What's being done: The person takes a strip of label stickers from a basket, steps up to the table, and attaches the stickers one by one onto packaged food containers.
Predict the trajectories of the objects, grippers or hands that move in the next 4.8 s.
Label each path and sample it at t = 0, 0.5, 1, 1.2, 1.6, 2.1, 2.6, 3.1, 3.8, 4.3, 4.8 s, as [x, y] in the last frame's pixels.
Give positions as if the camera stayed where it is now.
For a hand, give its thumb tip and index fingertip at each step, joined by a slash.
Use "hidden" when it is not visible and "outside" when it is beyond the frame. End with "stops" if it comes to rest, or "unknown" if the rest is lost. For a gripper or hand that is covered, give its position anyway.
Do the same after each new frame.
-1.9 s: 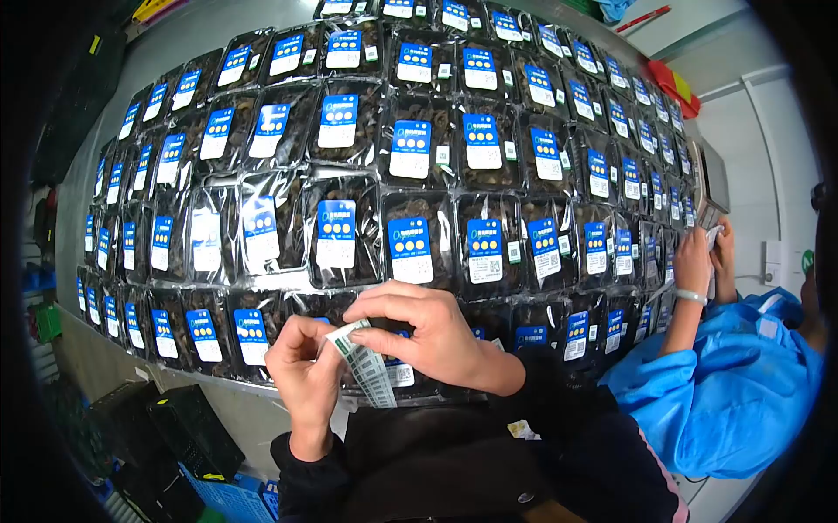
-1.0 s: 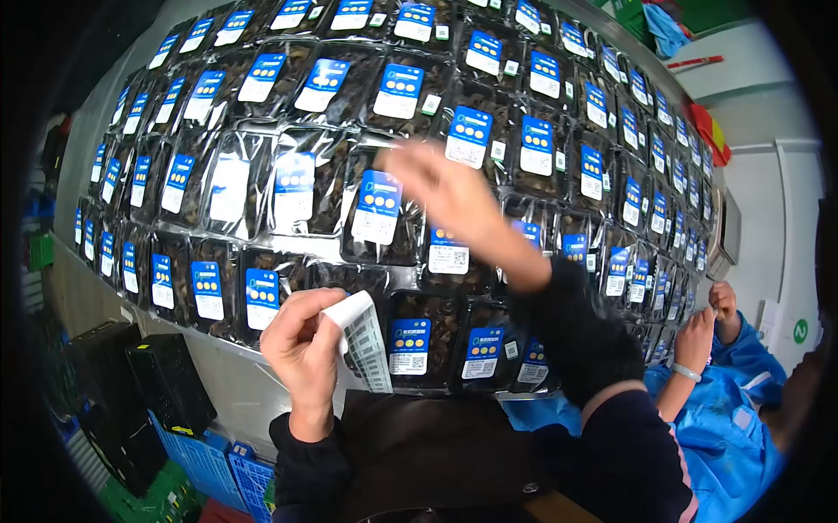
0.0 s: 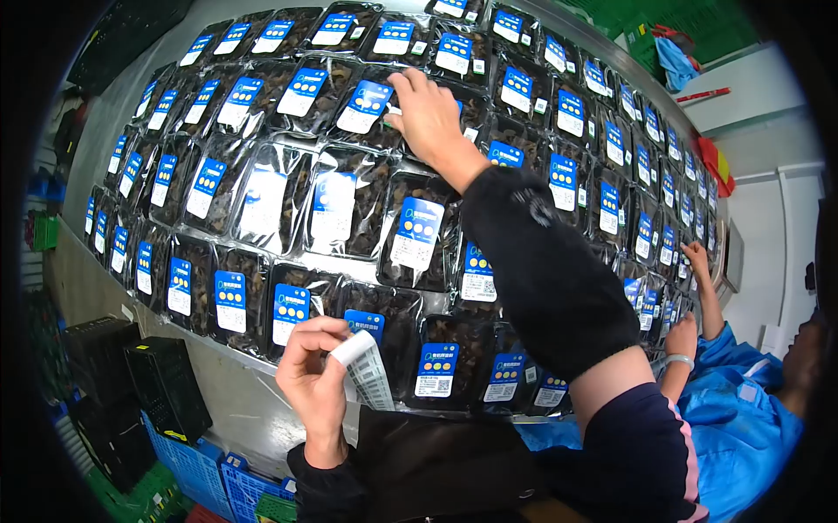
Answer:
strip of label stickers: [365, 369] [333, 349] [300, 363] [298, 377] [294, 380] [367, 425] [409, 486] [409, 473] [373, 452] [363, 451] [337, 439]
small white-green sticker: hidden [328, 314] [321, 96] [323, 102] [394, 116] stops
small white-green sticker: hidden hidden hidden hidden hidden [371, 431] [515, 290] hidden hidden [512, 278] [512, 278]
small white-green sticker: hidden hidden hidden hidden hidden hidden hidden hidden [461, 283] [454, 269] [448, 258]
left hand: [348, 344]/[340, 345] [312, 313]/[296, 305] [285, 352]/[276, 358] [286, 370]/[273, 370] [275, 370]/[265, 360] [357, 420]/[346, 416] [400, 487]/[386, 485] [391, 467]/[385, 458] [368, 447]/[359, 448] [354, 447]/[346, 449] [322, 428]/[315, 426]
right hand: [388, 112]/[394, 83] [335, 321]/[327, 299] [326, 98]/[319, 85] [329, 102]/[321, 87] [295, 358]/[283, 329] [393, 438]/[397, 425] [516, 294]/[524, 284] [499, 326]/[517, 298] [461, 294]/[468, 283] [445, 278]/[449, 246] [345, 446]/[335, 417]

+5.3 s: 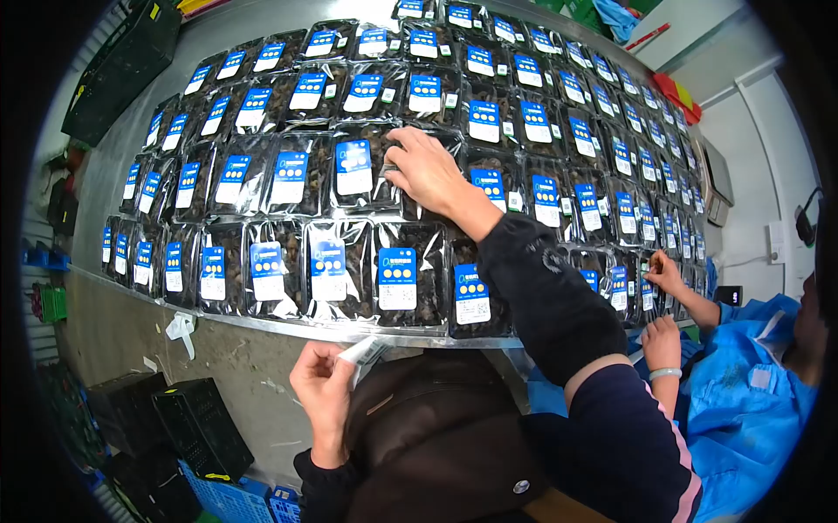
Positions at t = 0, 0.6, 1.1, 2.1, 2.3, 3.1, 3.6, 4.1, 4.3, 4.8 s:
strip of label stickers: [363, 353] [336, 342] [313, 359] [283, 350] [280, 343] [284, 348] [406, 369] [426, 375] [416, 372] [392, 380]
small white-green sticker: hidden [337, 331] [315, 295] [316, 178] stops
small white-green sticker: hidden hidden hidden [277, 338] [286, 299] [255, 183] stops
small white-green sticker: hidden hidden hidden hidden hidden hidden [463, 341] [498, 287] [497, 289] [494, 293]
left hand: [348, 350]/[340, 358] [316, 336]/[308, 326] [293, 354]/[283, 360] [273, 343]/[263, 344] [266, 350]/[259, 354] [273, 348]/[250, 330] [398, 361]/[389, 353] [417, 373]/[410, 364] [405, 368]/[398, 354] [384, 369]/[375, 367]
right hand: [391, 174]/[394, 160] [343, 326]/[332, 311] [303, 313]/[294, 299] [283, 345]/[273, 326] [260, 317]/[256, 310] [285, 315]/[280, 301] [452, 342]/[452, 332] [498, 298]/[502, 282] [469, 331]/[473, 301] [412, 366]/[401, 361]

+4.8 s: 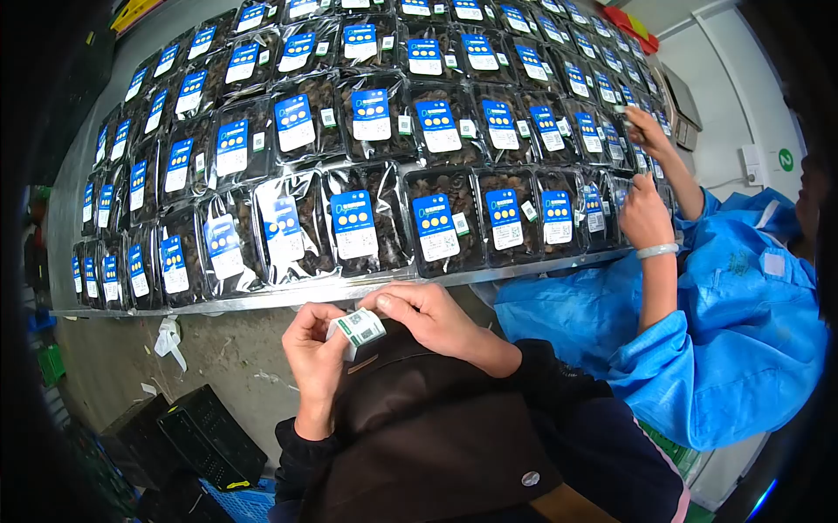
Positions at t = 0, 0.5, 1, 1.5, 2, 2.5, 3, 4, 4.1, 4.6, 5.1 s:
strip of label stickers: [360, 329] [306, 343] [260, 353] [247, 340] [246, 333] [228, 326] [214, 335] [179, 339] [172, 341] [153, 340] [151, 344]
small white-green sticker: hidden hidden hidden [245, 324] [314, 230] [313, 233] [313, 233] [313, 233] [313, 233] [313, 233] hidden
small white-green sticker: hidden hidden hidden hidden hidden [232, 311] [240, 249] hidden hidden [240, 243] [240, 243]
small white-green sticker: hidden hidden hidden hidden hidden hidden hidden hidden hidden [138, 327] [124, 280]
left hand: [350, 319]/[340, 318] [298, 346]/[290, 345] [253, 347]/[243, 330] [248, 328]/[238, 331] [239, 329]/[229, 328] [222, 316]/[210, 302] [211, 335]/[205, 339] [173, 339]/[169, 343] [168, 342]/[163, 346] [152, 332]/[146, 332] [146, 340]/[145, 341]
right hand: [378, 308]/[366, 305] [383, 231]/[387, 220] [333, 266]/[333, 232] [254, 332]/[243, 311] [315, 237]/[310, 216] [224, 328]/[223, 307] [239, 255]/[235, 237] [186, 269]/[177, 253] [192, 267]/[177, 249] [142, 334]/[139, 321] [127, 284]/[127, 280]

